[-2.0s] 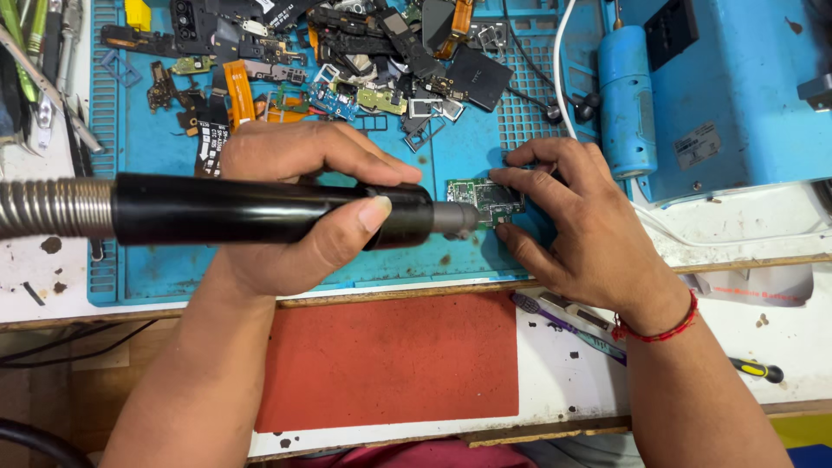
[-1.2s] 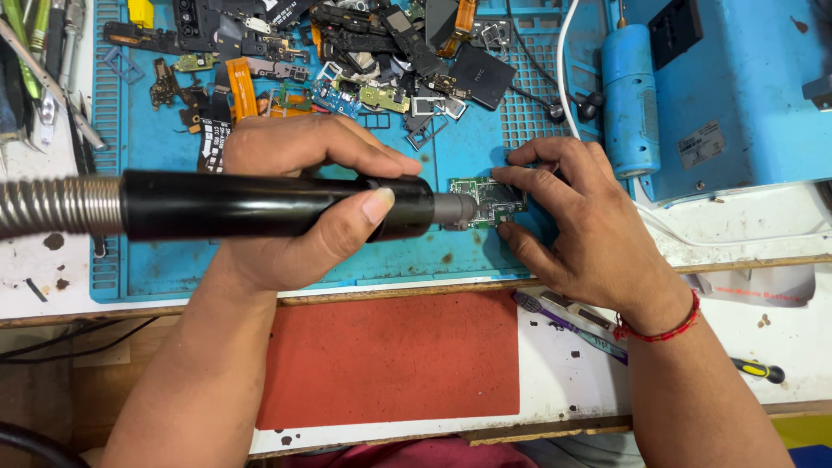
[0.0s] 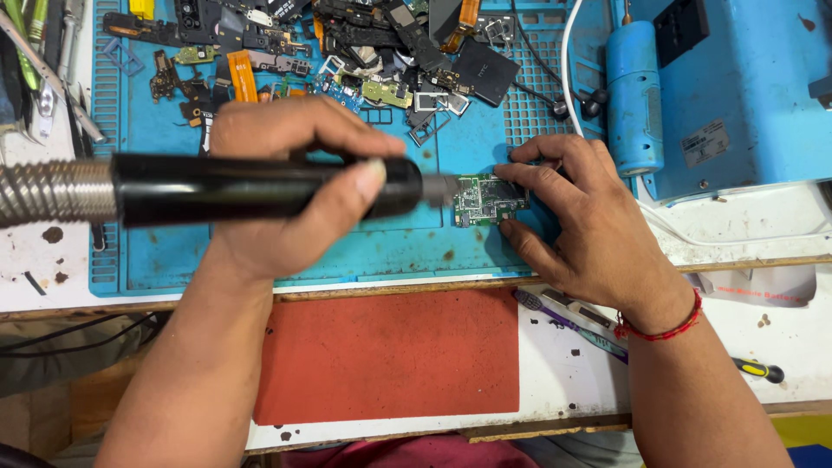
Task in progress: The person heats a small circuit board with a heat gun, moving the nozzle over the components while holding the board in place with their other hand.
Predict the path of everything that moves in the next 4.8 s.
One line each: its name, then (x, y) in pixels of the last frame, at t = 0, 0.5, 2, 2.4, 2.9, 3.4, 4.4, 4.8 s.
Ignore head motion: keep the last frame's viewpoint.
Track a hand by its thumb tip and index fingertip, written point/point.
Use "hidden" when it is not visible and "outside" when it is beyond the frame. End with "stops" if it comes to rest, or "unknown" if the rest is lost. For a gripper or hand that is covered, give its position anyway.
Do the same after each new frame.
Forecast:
black heat gun with metal nozzle and hose: (266, 189) (275, 193) (265, 189) (282, 184) (282, 205) (270, 210) (316, 211) (312, 205)
small green circuit board: (490, 199) (488, 199) (489, 201) (488, 199) (485, 197) (484, 197) (481, 192) (475, 207)
left hand: (381, 173)/(383, 153) (383, 173)/(387, 156) (378, 168)/(382, 153) (386, 174)/(385, 157) (385, 192)/(392, 170) (380, 206)/(391, 180) (411, 195)/(415, 172) (408, 190)/(410, 166)

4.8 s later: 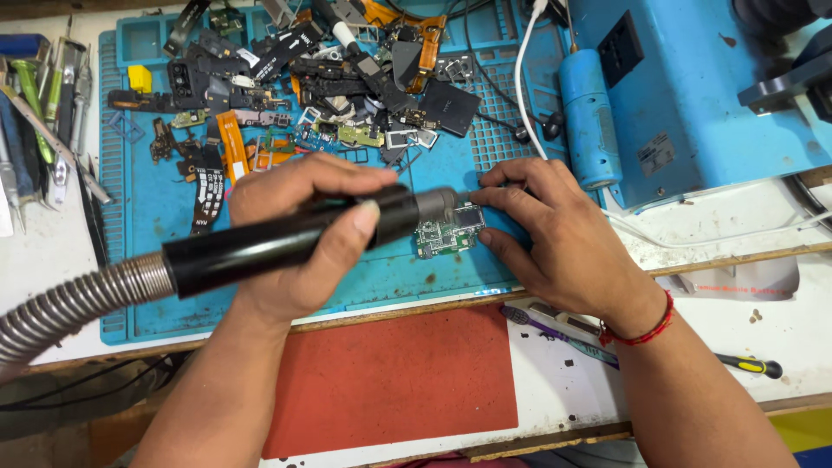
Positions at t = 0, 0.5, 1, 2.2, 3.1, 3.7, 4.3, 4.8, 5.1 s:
black heat gun with metal nozzle and hose: (291, 242) (300, 252) (273, 279) (302, 289) (293, 266) (273, 264) (286, 282) (289, 289) (244, 288)
left hand: (375, 221)/(379, 199) (375, 241)/(379, 211) (316, 239)/(336, 224) (359, 265)/(370, 237) (351, 238)/(359, 204) (335, 236)/(353, 215) (339, 248)/(356, 227) (344, 252)/(359, 230) (305, 243)/(321, 222)

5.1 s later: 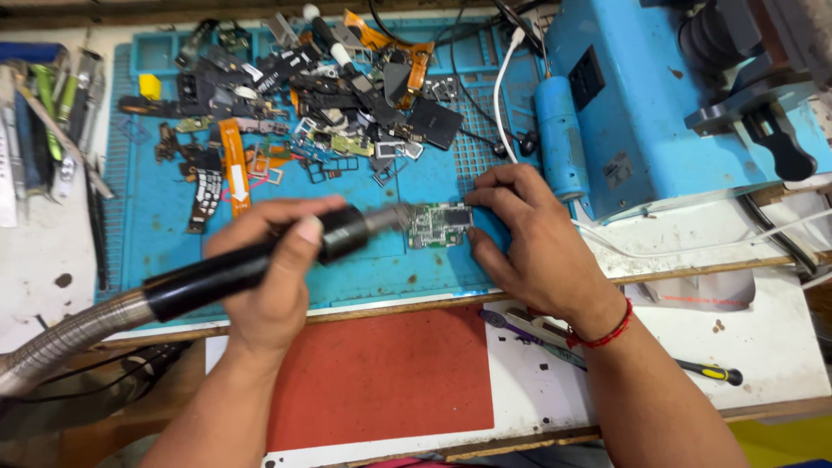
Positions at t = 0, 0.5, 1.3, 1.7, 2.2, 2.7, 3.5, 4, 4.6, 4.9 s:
black heat gun with metal nozzle and hose: (256, 265) (287, 280) (261, 271) (268, 267) (258, 261) (251, 262) (248, 264) (258, 264) (274, 262) (262, 255)
left hand: (311, 228)/(325, 211) (340, 242)/(353, 226) (314, 237)/(331, 228) (330, 244)/(343, 233) (315, 234)/(332, 223) (306, 231)/(323, 225) (294, 223)/(310, 224) (305, 226)/(324, 227) (329, 233)/(341, 220) (321, 233)/(336, 215)
right hand: (474, 237)/(470, 199) (473, 255)/(463, 209) (469, 255)/(450, 211) (467, 260)/(449, 214) (469, 261)/(451, 215) (468, 255)/(458, 211) (467, 257)/(456, 212) (469, 255)/(457, 212) (468, 260)/(451, 216) (467, 259)/(450, 215)

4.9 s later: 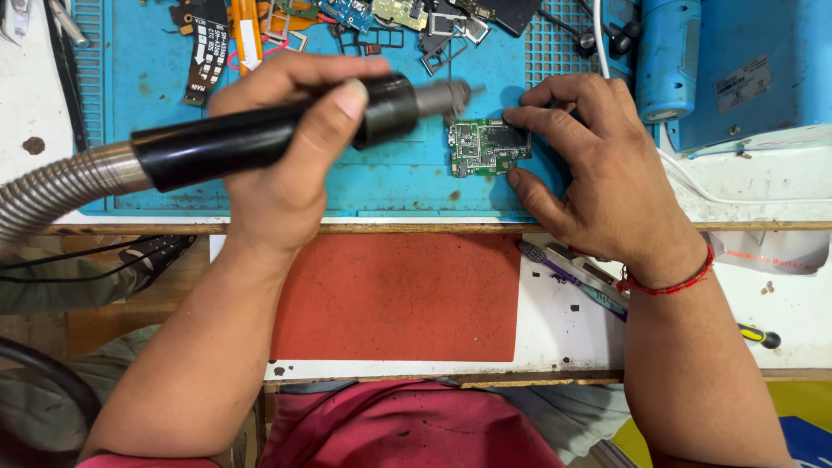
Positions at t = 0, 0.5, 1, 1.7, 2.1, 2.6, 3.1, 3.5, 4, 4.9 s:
black heat gun with metal nozzle and hose: (276, 134) (300, 160) (305, 159) (300, 164) (292, 149) (288, 134) (301, 143) (312, 150) (304, 157) (304, 170)
small green circuit board: (489, 147) (486, 144) (478, 151) (475, 144) (475, 151) (476, 153) (476, 163) (480, 163) (483, 163) (492, 151)
left hand: (360, 112)/(377, 93) (379, 142)/(390, 114) (381, 142)/(396, 116) (388, 138)/(403, 112) (381, 136)/(395, 101) (360, 105)/(380, 83) (374, 116)/(395, 112) (387, 126)/(403, 123) (370, 116)/(391, 108) (374, 135)/(394, 117)
right hand: (519, 178)/(512, 117) (532, 164)/(529, 113) (524, 167)/(520, 121) (523, 167)/(517, 120) (521, 167)/(520, 119) (525, 168)/(521, 121) (524, 178)/(523, 137) (528, 178)/(528, 137) (528, 174)/(530, 131) (533, 177)/(533, 122)

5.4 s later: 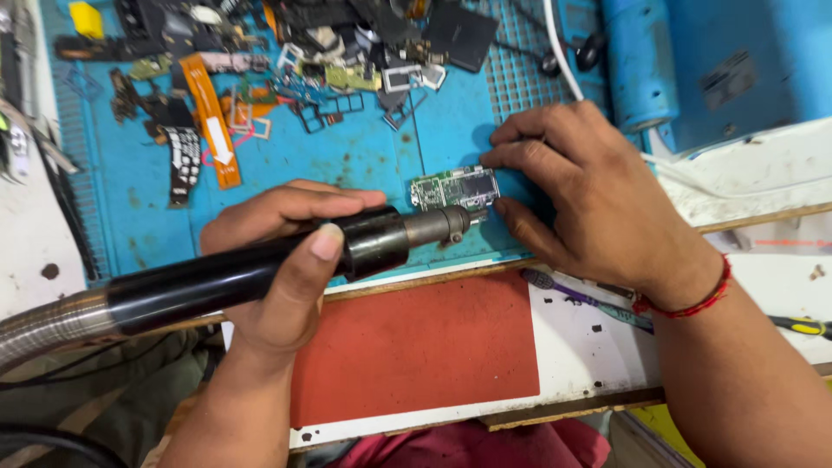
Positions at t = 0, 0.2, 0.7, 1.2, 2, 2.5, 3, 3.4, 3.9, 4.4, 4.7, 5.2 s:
black heat gun with metal nozzle and hose: (257, 273) (250, 270) (227, 267) (252, 263) (253, 246) (287, 250) (242, 232) (241, 269) (253, 270) (254, 271) (237, 272) (230, 271)
small green circuit board: (455, 194) (450, 195) (450, 199) (450, 200) (443, 189) (443, 189) (443, 189) (443, 189) (437, 218) stops
left hand: (321, 222)/(342, 202) (327, 227)/(338, 204) (316, 227)/(329, 199) (333, 222)/(342, 196) (334, 206)/(343, 180) (365, 212)/(367, 178) (336, 214)/(342, 188) (310, 225)/(328, 192) (318, 234)/(332, 198) (325, 240)/(337, 205) (315, 239)/(336, 205) (304, 239)/(332, 205)
right hand: (505, 210)/(490, 164) (506, 205)/(488, 162) (506, 206)/(487, 158) (504, 201)/(483, 162) (503, 291)/(495, 240) (464, 270)/(447, 221) (490, 272)/(461, 222) (532, 217)/(510, 156) (495, 226)/(475, 178) stops

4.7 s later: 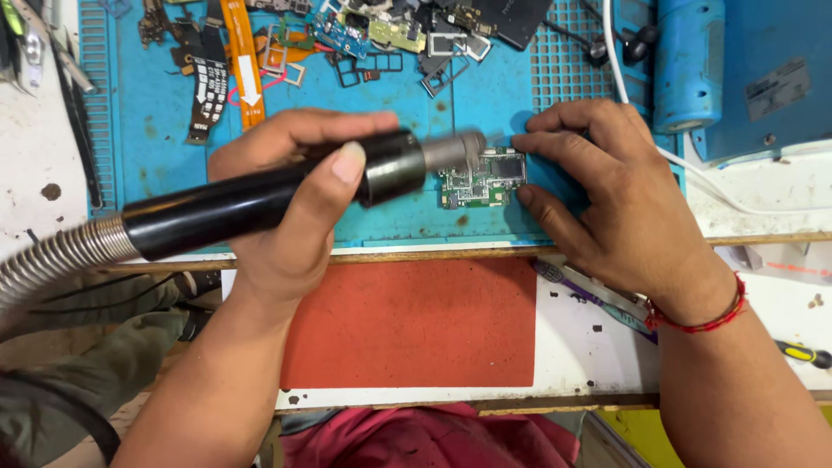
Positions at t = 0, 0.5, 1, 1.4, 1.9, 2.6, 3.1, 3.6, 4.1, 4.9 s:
black heat gun with metal nozzle and hose: (276, 198) (269, 196) (263, 202) (287, 219) (283, 212) (270, 212) (263, 203) (269, 192) (281, 212) (278, 199)
small green circuit board: (482, 178) (478, 177) (485, 172) (492, 171) (489, 167) (502, 176) (500, 170) (500, 166) (512, 188) (499, 193)
left hand: (362, 175)/(384, 146) (352, 173)/(378, 146) (346, 170)/(365, 153) (350, 176)/(378, 157) (350, 179)/(374, 157) (328, 166)/(355, 147) (333, 170)/(364, 155) (330, 154)/(359, 136) (327, 175)/(364, 164) (332, 154)/(364, 158)
right hand: (530, 195)/(523, 144) (531, 192)/(522, 140) (535, 187)/(530, 135) (540, 190)/(527, 138) (536, 190)/(527, 139) (543, 189)/(536, 135) (521, 203)/(520, 132) (521, 202)/(522, 129) (533, 209)/(522, 144) (528, 214)/(520, 150)

